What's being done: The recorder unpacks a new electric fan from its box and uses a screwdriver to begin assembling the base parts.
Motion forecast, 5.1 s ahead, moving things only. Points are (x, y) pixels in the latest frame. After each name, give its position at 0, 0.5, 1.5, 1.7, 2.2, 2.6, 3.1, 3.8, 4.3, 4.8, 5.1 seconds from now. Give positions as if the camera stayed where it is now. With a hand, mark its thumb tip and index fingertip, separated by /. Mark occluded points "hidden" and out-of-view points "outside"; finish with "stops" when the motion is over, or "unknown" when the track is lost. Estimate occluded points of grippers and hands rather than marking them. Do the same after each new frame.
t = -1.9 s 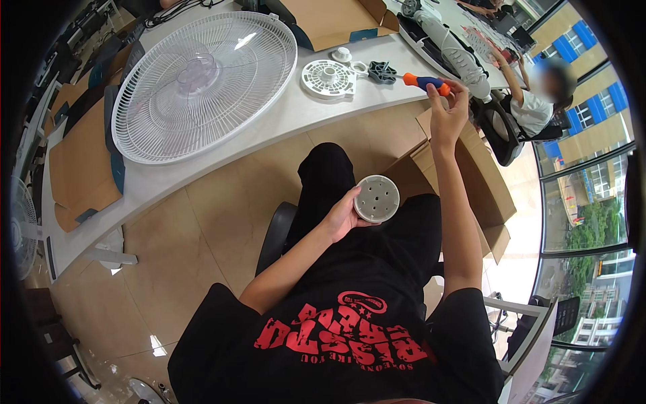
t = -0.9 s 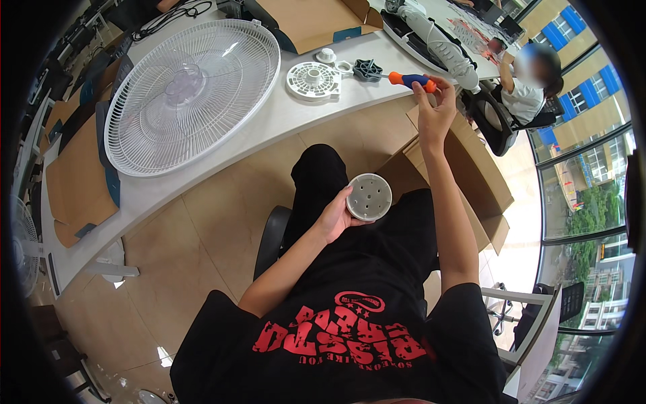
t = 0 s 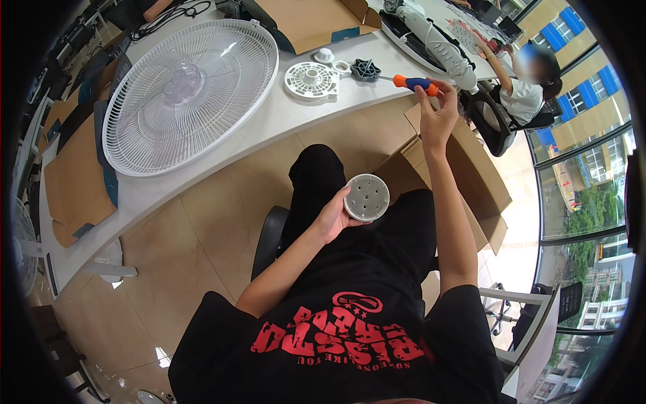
screwdriver with orange and blue handle: (413, 84) (420, 82) (419, 76) (414, 78) (415, 81) (416, 81) (417, 83) (417, 84) (410, 75) (434, 85) (441, 169)
right hand: (418, 85)/(431, 80) (425, 83)/(438, 78) (422, 78)/(435, 73) (417, 81)/(431, 75) (418, 83)/(431, 76) (420, 83)/(433, 78) (421, 85)/(434, 80) (422, 88)/(435, 83) (413, 77)/(426, 71) (443, 91)/(457, 86) (460, 169)/(469, 158)

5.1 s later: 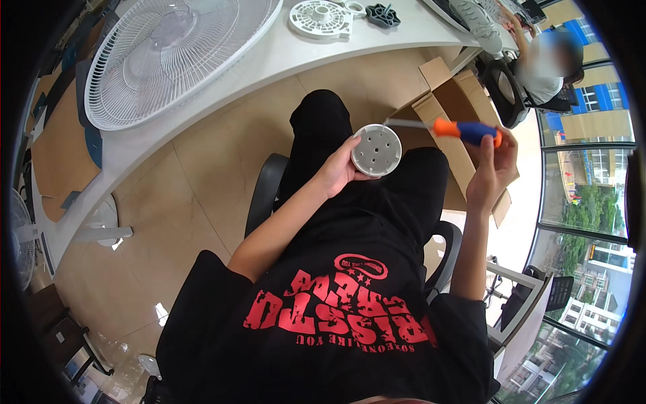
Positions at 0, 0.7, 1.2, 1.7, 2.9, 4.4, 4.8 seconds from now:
screwdriver with orange and blue handle: (462, 130) (437, 147) (443, 150) (438, 153) (433, 152) (450, 177) (457, 188)
round white plastic part with holes: (376, 150) (372, 156) (368, 159) (368, 161) (367, 161) (391, 162) (403, 168)
left hand: (356, 137)/(373, 136) (369, 147)/(369, 141) (363, 141)/(364, 147) (364, 142)/(363, 147) (367, 149)/(362, 150) (396, 147)/(392, 148) (406, 154)/(403, 155)
right hand: (484, 134)/(494, 124) (451, 148)/(463, 138) (462, 150)/(471, 140) (459, 150)/(466, 141) (445, 153)/(457, 143) (449, 185)/(470, 178) (457, 197)/(474, 196)

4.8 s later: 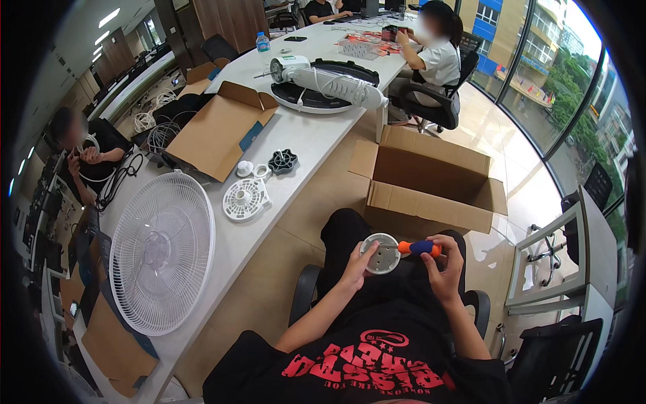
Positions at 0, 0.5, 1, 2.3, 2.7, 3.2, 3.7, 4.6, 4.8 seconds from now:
screwdriver with orange and blue handle: (416, 247) (413, 252) (401, 253) (418, 248) (413, 255) (410, 246) stops
round white plastic part with holes: (381, 254) (374, 255) (363, 259) (379, 251) (374, 257) (363, 256) (361, 261) stops
left hand: (374, 243)/(375, 243) (367, 244)/(368, 244) (355, 249)/(356, 249) (373, 241)/(374, 241) (368, 247)/(368, 246) (352, 246)/(355, 247) (349, 250)/(353, 252) stops
right hand: (422, 254)/(434, 242) (422, 258)/(433, 248) (411, 259)/(420, 248) (425, 255)/(436, 247) (421, 261)/(431, 251) (422, 249)/(430, 236) (420, 243)/(425, 232) (425, 239)/(428, 230) (426, 239)/(428, 231)

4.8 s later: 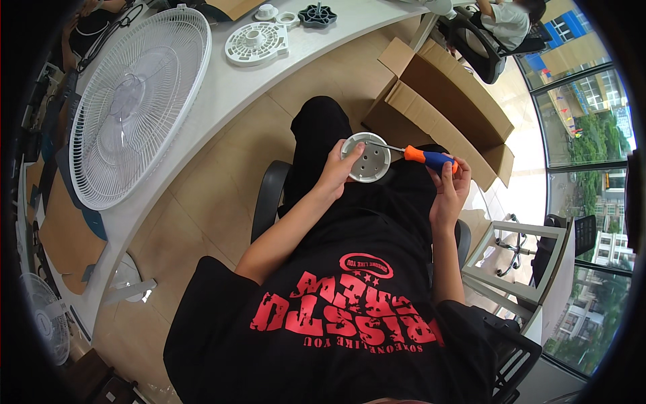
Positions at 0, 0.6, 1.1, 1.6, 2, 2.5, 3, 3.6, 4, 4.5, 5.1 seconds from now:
screwdriver with orange and blue handle: (428, 158) (428, 158) (430, 158) (429, 158) (428, 158) (426, 158) (425, 158) (427, 158) (422, 161) (438, 161) (444, 151)
round white plastic part with holes: (366, 158) (366, 157) (366, 157) (366, 158) (366, 158) (365, 158) (362, 158) (361, 157) (356, 161) (371, 158) (391, 163)
left hand: (362, 142)/(359, 148) (361, 142)/(359, 148) (361, 141)/(359, 148) (361, 143)/(360, 147) (364, 142)/(360, 148) (363, 142)/(359, 147) (361, 142)/(357, 147) (362, 142)/(357, 146) (356, 145)/(352, 145) (374, 143)/(369, 144) (395, 150)/(391, 146)

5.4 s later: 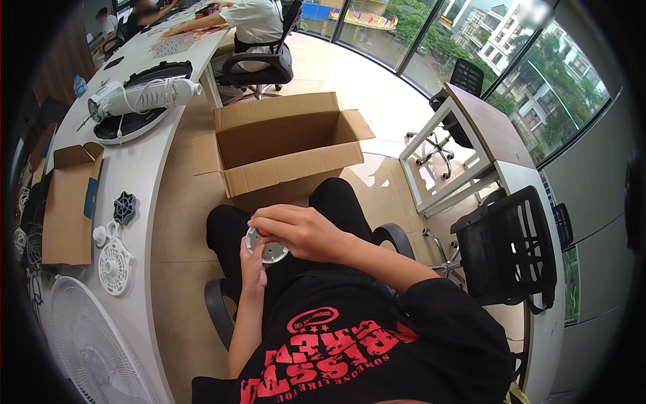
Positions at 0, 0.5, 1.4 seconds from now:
screwdriver with orange and blue handle: (263, 232) (234, 261) (224, 320)
round white plastic part with holes: (268, 245) (260, 258) (242, 280)
left hand: (261, 238)/(255, 231) (252, 248)/(246, 242) (230, 280)/(230, 277)
right hand: (269, 239)/(255, 223) (248, 270)/(229, 265) (229, 323)/(213, 327)

